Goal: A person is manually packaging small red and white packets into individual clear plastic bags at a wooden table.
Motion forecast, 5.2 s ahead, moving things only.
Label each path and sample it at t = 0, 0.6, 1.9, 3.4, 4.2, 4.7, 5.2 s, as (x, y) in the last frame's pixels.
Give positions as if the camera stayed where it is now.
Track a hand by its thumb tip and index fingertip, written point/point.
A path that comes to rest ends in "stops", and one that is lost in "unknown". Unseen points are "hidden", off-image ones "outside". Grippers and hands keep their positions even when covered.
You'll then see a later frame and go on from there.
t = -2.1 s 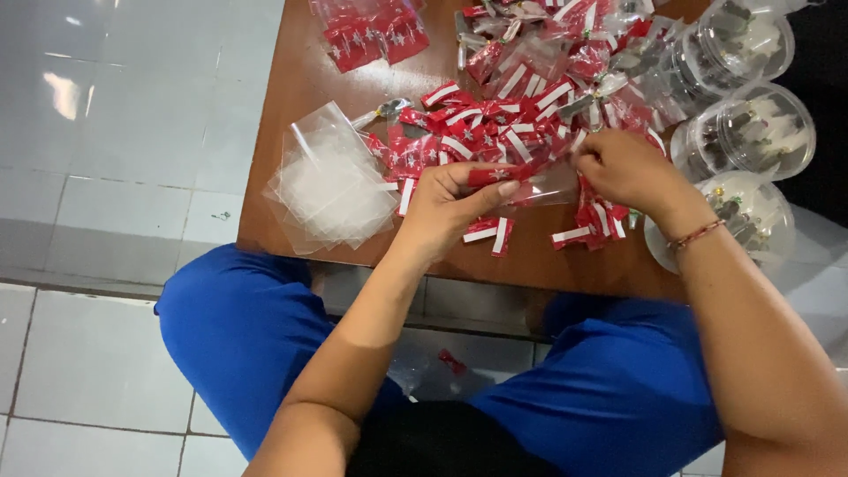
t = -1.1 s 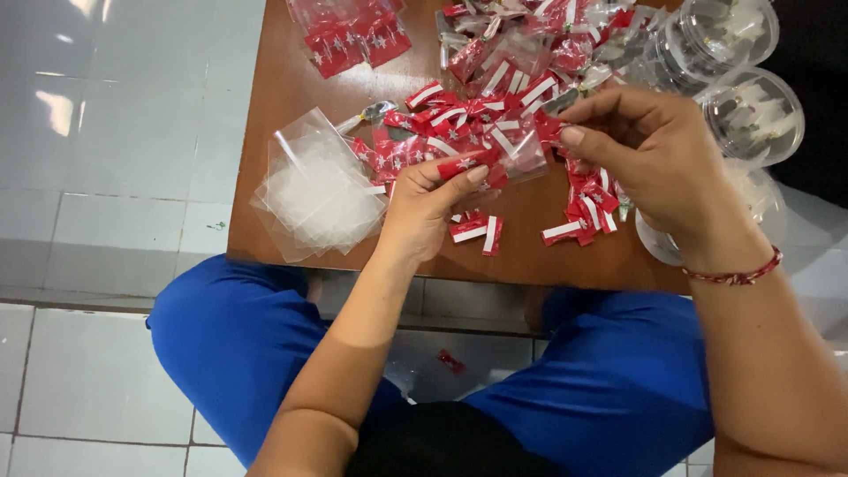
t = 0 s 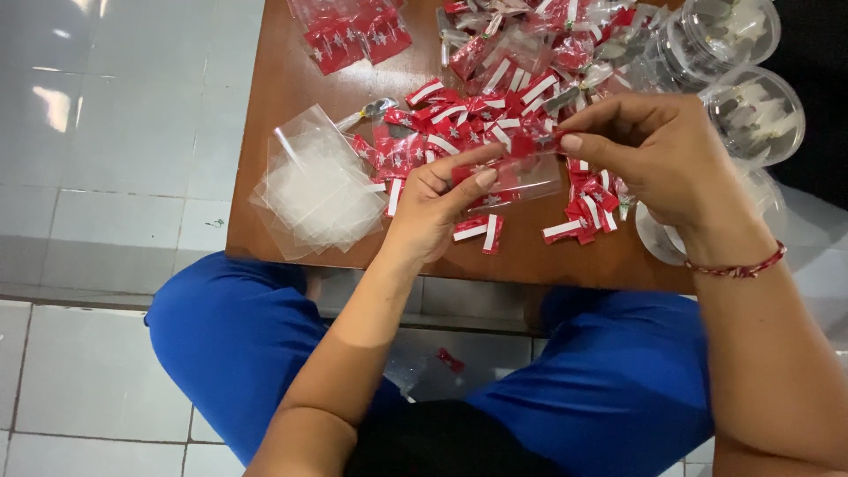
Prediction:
clear plastic bag with red packets: (509, 179) (514, 186) (517, 202) (499, 188) (505, 159) (504, 155) (509, 179)
small red and white packet: (533, 143) (509, 173) hidden hidden hidden hidden hidden
left hand: (490, 176)/(500, 152) (498, 188)/(502, 170) (518, 202)/(530, 197) (490, 169)/(488, 158) (497, 181)/(496, 161) (492, 179)/(494, 162) (497, 193)/(505, 178)
right hand: (562, 141)/(557, 133) (536, 156)/(556, 135) (516, 182)/(517, 187) (510, 173)/(508, 168) (526, 149)/(524, 133) (528, 159)/(535, 129) (536, 180)/(522, 167)

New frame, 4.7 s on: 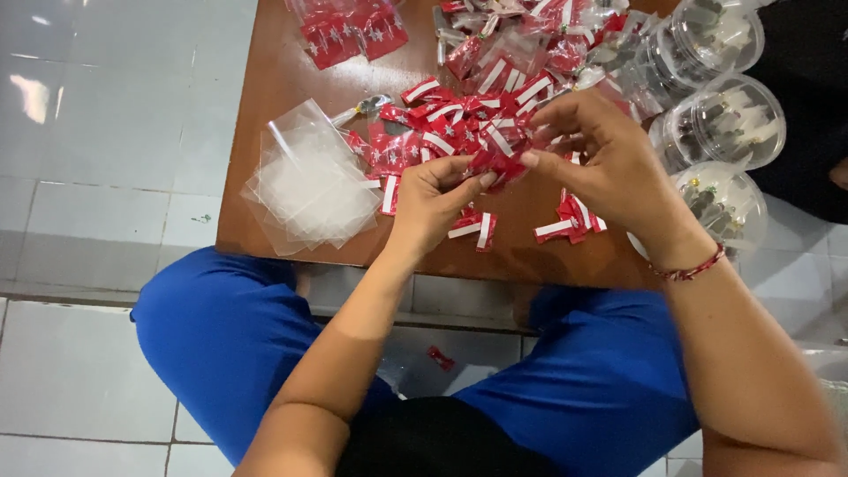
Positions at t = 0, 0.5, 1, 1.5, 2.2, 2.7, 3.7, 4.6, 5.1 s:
clear plastic bag with red packets: (501, 154) (505, 177) (509, 192) (505, 184) (508, 192) (512, 196) (370, 26) (329, 52) (330, 51)
left hand: (488, 178)/(490, 161) (492, 191)/(500, 177) (502, 206)/(514, 189) (500, 201)/(506, 189) (503, 204)/(508, 191) (509, 196)/(508, 173) (357, 16)/(359, 13) (315, 52)/(283, 28) (324, 182)/(291, 108)
right hand: (525, 158)/(532, 129) (532, 179)/(519, 166) (521, 198)/(520, 190) (538, 143)/(508, 163) (527, 164)/(504, 182) (524, 187)/(513, 179) (544, 139)/(543, 138) (522, 179)/(514, 163) (409, 223)/(389, 180)

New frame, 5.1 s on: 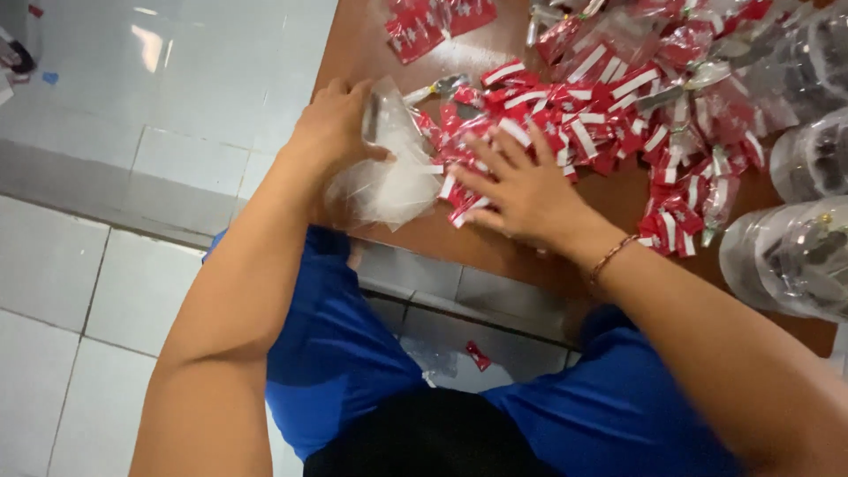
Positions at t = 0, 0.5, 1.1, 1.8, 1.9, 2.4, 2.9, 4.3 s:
small clear plastic bag: (387, 122) (390, 115) (370, 53) (568, 180) (575, 184) (577, 184) (599, 182) (576, 178)
pile of red and white packets: (523, 130) (559, 127) (568, 130) (582, 114) stops
left hand: (389, 163)/(369, 84) (388, 153)/(372, 116) (359, 95)/(355, 13) (555, 197)/(574, 174) (561, 202)/(578, 200) (562, 194)/(569, 188) (576, 205)/(580, 194) (559, 182)/(568, 160)
right hand: (469, 218)/(455, 171) (552, 178)/(547, 129) (611, 163)/(617, 106) (585, 188)/(581, 182) (589, 198)/(583, 195) (588, 186)/(603, 151) (615, 176)/(630, 147) (618, 176)/(611, 162)

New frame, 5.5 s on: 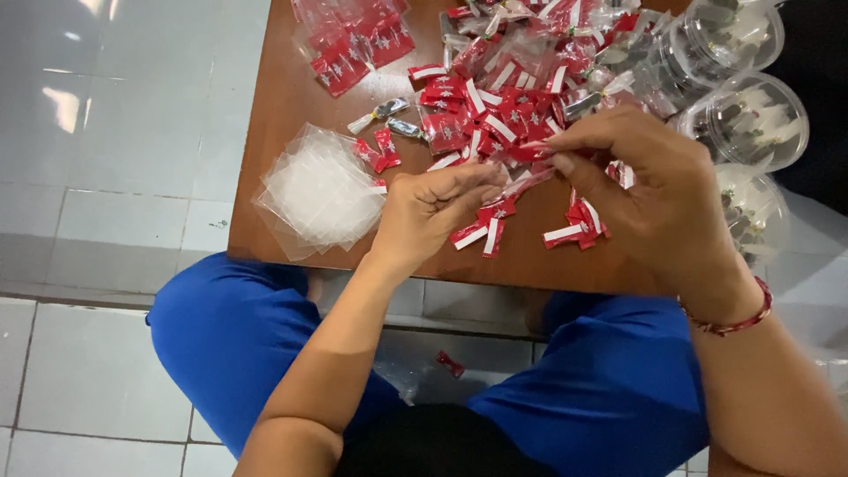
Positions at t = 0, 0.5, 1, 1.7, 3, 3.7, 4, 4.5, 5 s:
small clear plastic bag: (511, 178) (509, 178) (511, 175) (509, 177) (513, 187) (517, 184) (519, 170) (526, 165) (526, 175)
small red and white packet: (533, 152) (535, 165) (563, 132) (537, 161) (514, 198) (514, 193) (518, 180) (513, 190) hidden
left hand: (487, 192)/(498, 170) (479, 187)/(492, 167) (478, 186)/(492, 166) (481, 190)/(490, 165) (490, 198)/(504, 178) (498, 200)/(504, 180) (493, 190)/(500, 173) (502, 203)/(505, 172) (507, 209)/(510, 182)
right hand: (558, 160)/(552, 144) (561, 162)/(546, 149) (594, 130)/(598, 128) (560, 159)/(559, 151) (526, 218)/(522, 191) (535, 193)/(528, 184) (530, 193)/(532, 177) (525, 191)/(513, 194) (524, 206)/(497, 204)

